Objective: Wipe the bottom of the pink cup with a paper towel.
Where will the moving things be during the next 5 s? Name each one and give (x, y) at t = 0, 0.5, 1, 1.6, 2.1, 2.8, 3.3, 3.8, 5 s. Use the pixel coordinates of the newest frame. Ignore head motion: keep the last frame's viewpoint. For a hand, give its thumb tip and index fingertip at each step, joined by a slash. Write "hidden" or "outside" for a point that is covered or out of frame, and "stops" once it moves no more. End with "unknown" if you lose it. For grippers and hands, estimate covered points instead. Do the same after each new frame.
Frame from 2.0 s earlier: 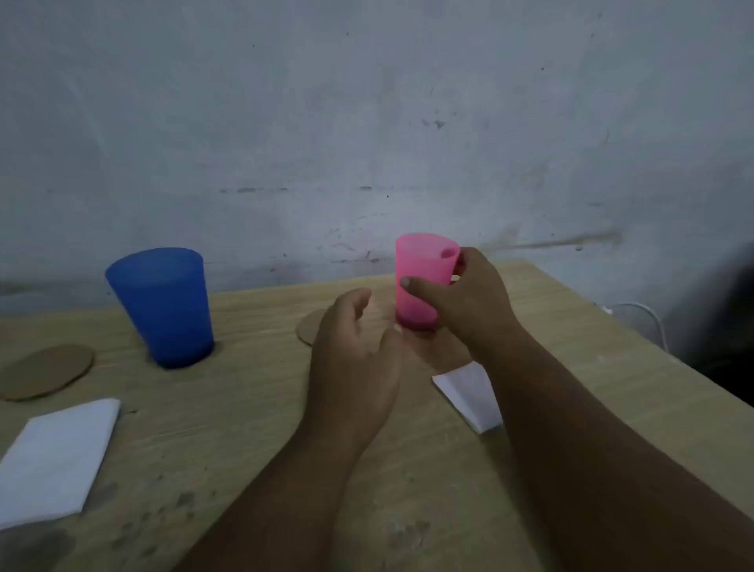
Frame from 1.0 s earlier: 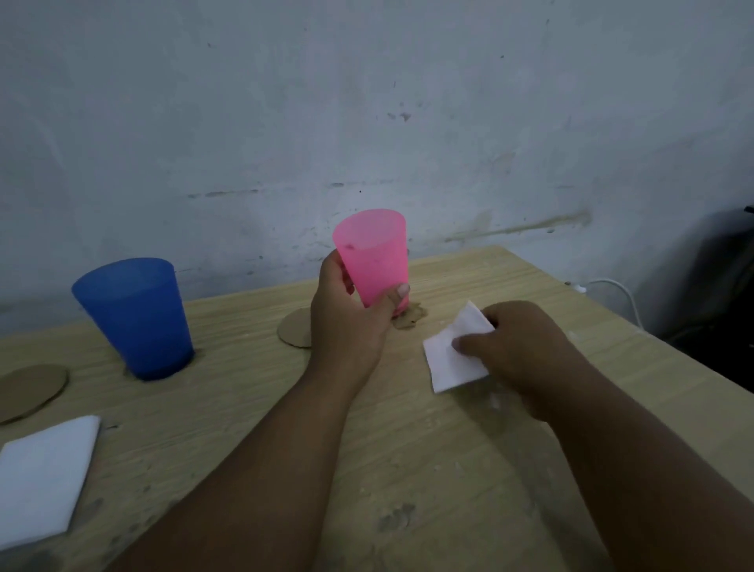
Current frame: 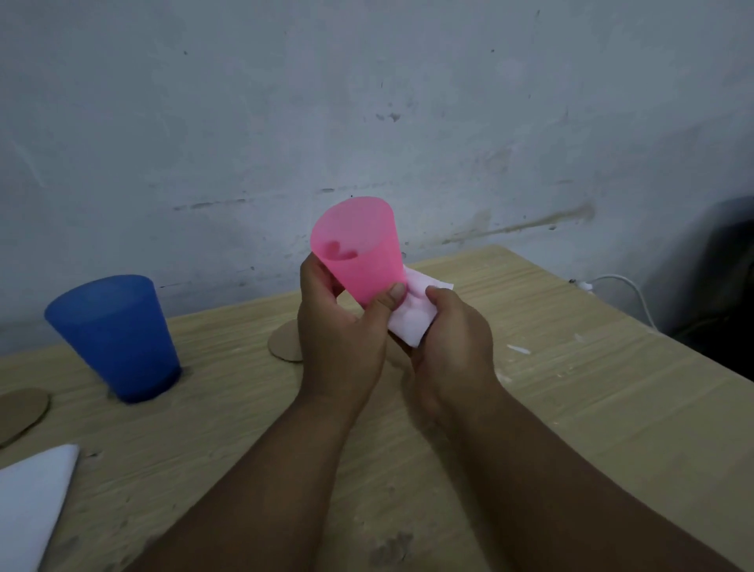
pink plastic cup: (363, 254) (363, 252) (372, 249) (380, 251) (371, 250) (376, 252) (363, 255) (362, 257) (378, 254)
white paper towel: (415, 305) (406, 313) (417, 307) (437, 279) (419, 296) (415, 308) (463, 289) (438, 292) (418, 373)
left hand: (402, 284)/(346, 246) (400, 281)/(348, 246) (410, 281)/(356, 237) (413, 289)/(367, 244) (407, 285)/(360, 237) (410, 288)/(366, 238) (393, 287)/(346, 241) (395, 282)/(342, 240) (415, 283)/(362, 236)
right hand: (411, 284)/(386, 272) (413, 299)/(389, 296) (426, 293)/(393, 276) (439, 265)/(420, 268) (425, 285)/(400, 281) (418, 287)/(384, 289) (475, 273)/(460, 269) (437, 289)/(422, 270) (404, 290)/(423, 274)

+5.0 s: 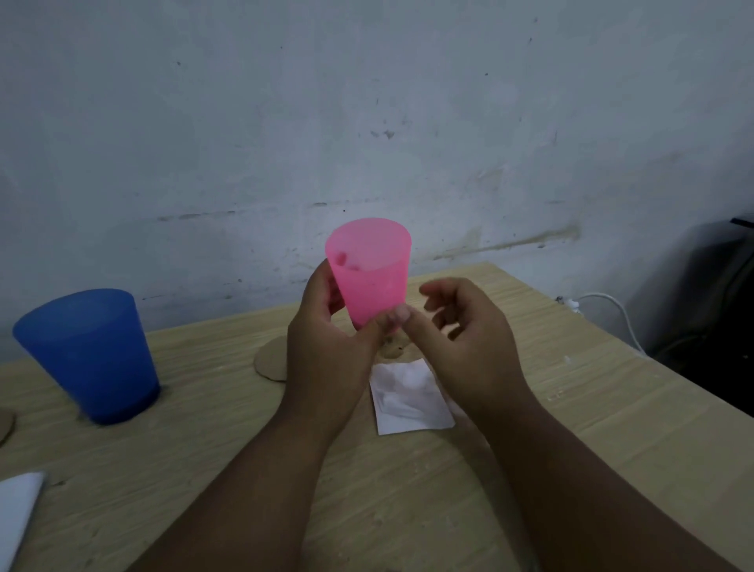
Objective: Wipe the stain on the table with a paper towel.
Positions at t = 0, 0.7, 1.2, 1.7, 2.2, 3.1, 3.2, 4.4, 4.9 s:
pink plastic cup: (370, 274) (479, 281) (477, 289) stops
white paper towel: (409, 397) (409, 397) (409, 397) (420, 355) (371, 319) (374, 326) (375, 324) (387, 322) (395, 328)
left hand: (407, 305)/(354, 255) (375, 305)/(364, 275) (350, 319)/(361, 305) (351, 361)/(317, 318) (352, 367)/(310, 323) (351, 363)/(311, 319) stops
right hand: (396, 311)/(415, 294) (460, 280)/(493, 266) (449, 303)/(492, 282) (425, 352)/(406, 358) (389, 322)/(389, 335) (398, 320)/(387, 327) (392, 329)/(396, 344) (394, 322)/(392, 335) (406, 331)/(391, 320)

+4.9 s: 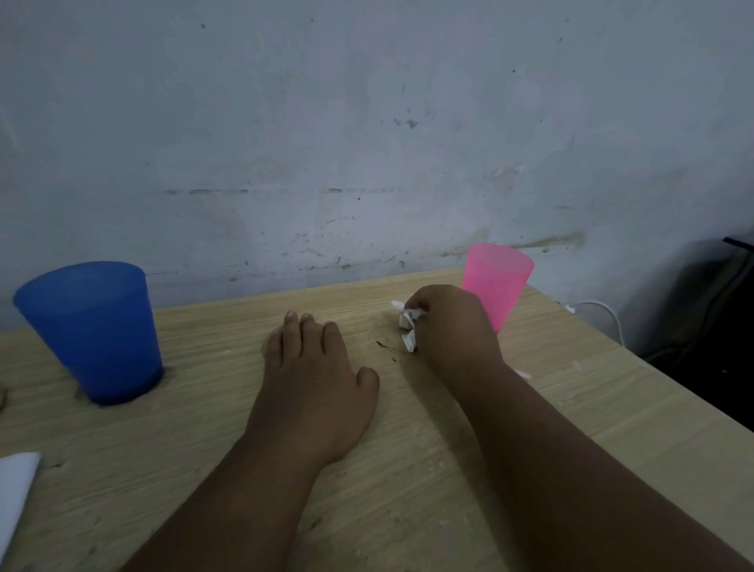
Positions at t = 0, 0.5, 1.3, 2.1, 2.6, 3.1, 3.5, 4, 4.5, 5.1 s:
white paper towel: (408, 323) (399, 323) (391, 317) (393, 329) (375, 340) (379, 323) (370, 341) (415, 324) (424, 326) (392, 349)
left hand: (360, 353)/(325, 308) (361, 354)/(325, 309) (353, 353)/(322, 309) (353, 352)/(323, 310) (353, 352)/(319, 302) (352, 352)/(317, 295) (353, 351)/(314, 293) (352, 351)/(319, 297) (353, 351)/(322, 299) (353, 350)/(323, 305)
right hand: (417, 327)/(403, 314) (416, 331)/(407, 329) (413, 328)/(397, 335) (405, 336)/(393, 337) (393, 347)/(378, 351) (393, 324)/(383, 337) (392, 356)/(367, 363) (431, 334)/(409, 323) (431, 322)/(426, 327) (408, 349)/(388, 345)

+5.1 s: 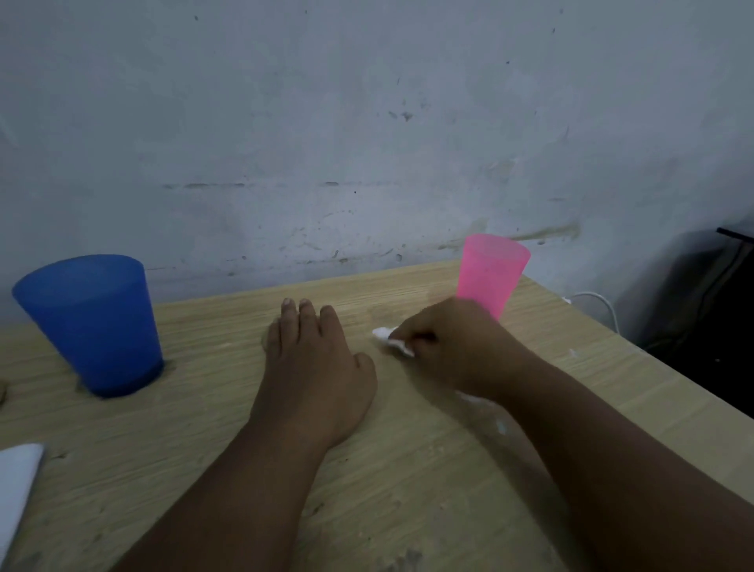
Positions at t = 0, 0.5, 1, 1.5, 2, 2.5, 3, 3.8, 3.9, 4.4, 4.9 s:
white paper towel: (391, 340) (378, 303) (389, 328) (390, 319) (380, 322) (366, 316) (401, 317) (382, 307) (374, 309) (391, 311) (379, 352)
left hand: (353, 341)/(321, 297) (359, 344)/(334, 308) (356, 344)/(332, 303) (356, 343)/(331, 300) (355, 341)/(328, 299) (356, 342)/(328, 297) (362, 346)/(356, 309) (362, 342)/(343, 297) (361, 343)/(343, 297) (359, 345)/(350, 306) (355, 343)/(351, 313)
right hand: (407, 338)/(387, 335) (395, 306)/(379, 313) (404, 328)/(384, 323) (404, 306)/(399, 304) (386, 324)/(380, 327) (373, 313)/(377, 333) (408, 313)/(405, 329) (403, 306)/(389, 316) (389, 307)/(377, 317) (389, 307)/(407, 330) (386, 355)/(380, 366)

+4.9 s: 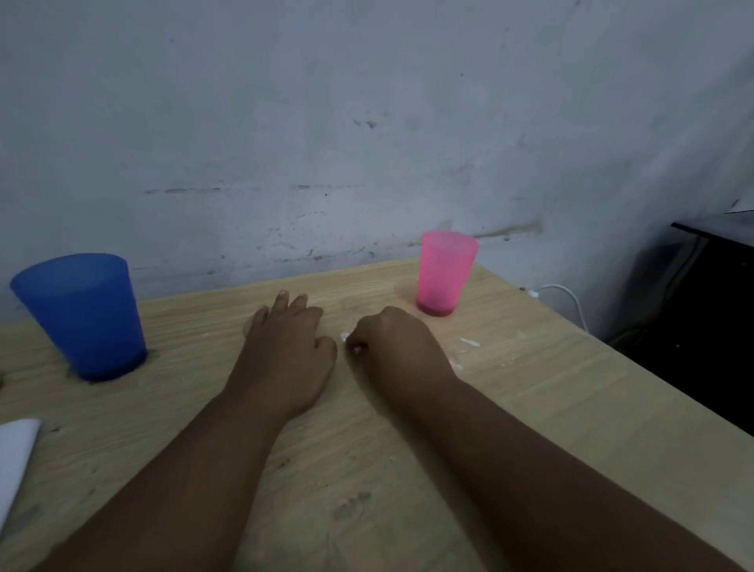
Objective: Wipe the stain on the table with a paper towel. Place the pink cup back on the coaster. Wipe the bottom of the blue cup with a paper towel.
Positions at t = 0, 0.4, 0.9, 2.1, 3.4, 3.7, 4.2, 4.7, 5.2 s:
pink plastic cup: (445, 272) (445, 272) (445, 272) (445, 272) (432, 273) (418, 275) (340, 278) stops
white paper towel: (348, 337) (486, 359) outside hidden hidden hidden hidden hidden hidden
round cardboard coaster: (251, 327) (251, 327) (251, 327) (251, 327) (344, 313) (339, 321) (331, 325) stops
left hand: (325, 330)/(323, 304) (388, 374)/(394, 353) outside (507, 405)/(486, 365) (364, 322)/(323, 272) (363, 333)/(314, 279) (280, 337)/(278, 327) (291, 334)/(281, 330) (296, 346)/(283, 318)
right hand: (353, 340)/(350, 351) (484, 357)/(475, 348) outside (748, 471)/outside (406, 296)/(442, 278) (393, 298)/(425, 277) (319, 303)/(350, 270) (310, 317)/(352, 270) (339, 330)/(344, 306)

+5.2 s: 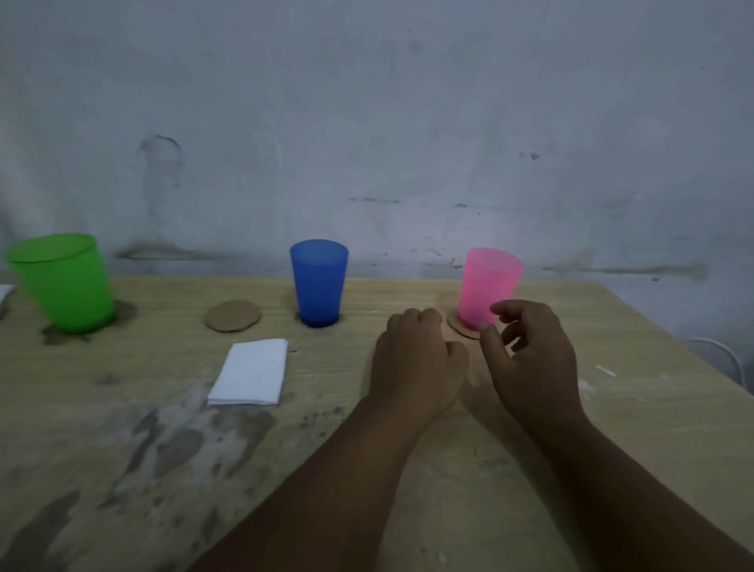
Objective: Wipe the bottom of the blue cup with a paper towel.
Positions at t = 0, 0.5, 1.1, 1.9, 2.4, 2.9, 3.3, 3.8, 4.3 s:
blue plastic cup: (319, 282) (319, 282) (313, 280) (299, 264) (294, 267) (286, 262) (292, 262) (298, 261) (284, 259)
white paper towel: (251, 373) (251, 373) (251, 373) (251, 373) (244, 383) (341, 332) (331, 304) (326, 297) (318, 296)
left hand: (452, 333)/(439, 310) (233, 321)/(241, 294) (230, 306)/(235, 283) (308, 273)/(291, 247) (303, 273)/(287, 250) (295, 262)/(278, 241) (299, 261)/(285, 239) (306, 268)/(291, 237) (293, 261)/(276, 237)
right hand: (487, 328)/(495, 309) (314, 333)/(325, 322) (269, 301)/(332, 272) (281, 292)/(311, 256) (243, 350)/(274, 358) (346, 316)/(353, 310) (344, 288)/(339, 277) (344, 290)/(322, 292) (330, 296)/(316, 290)

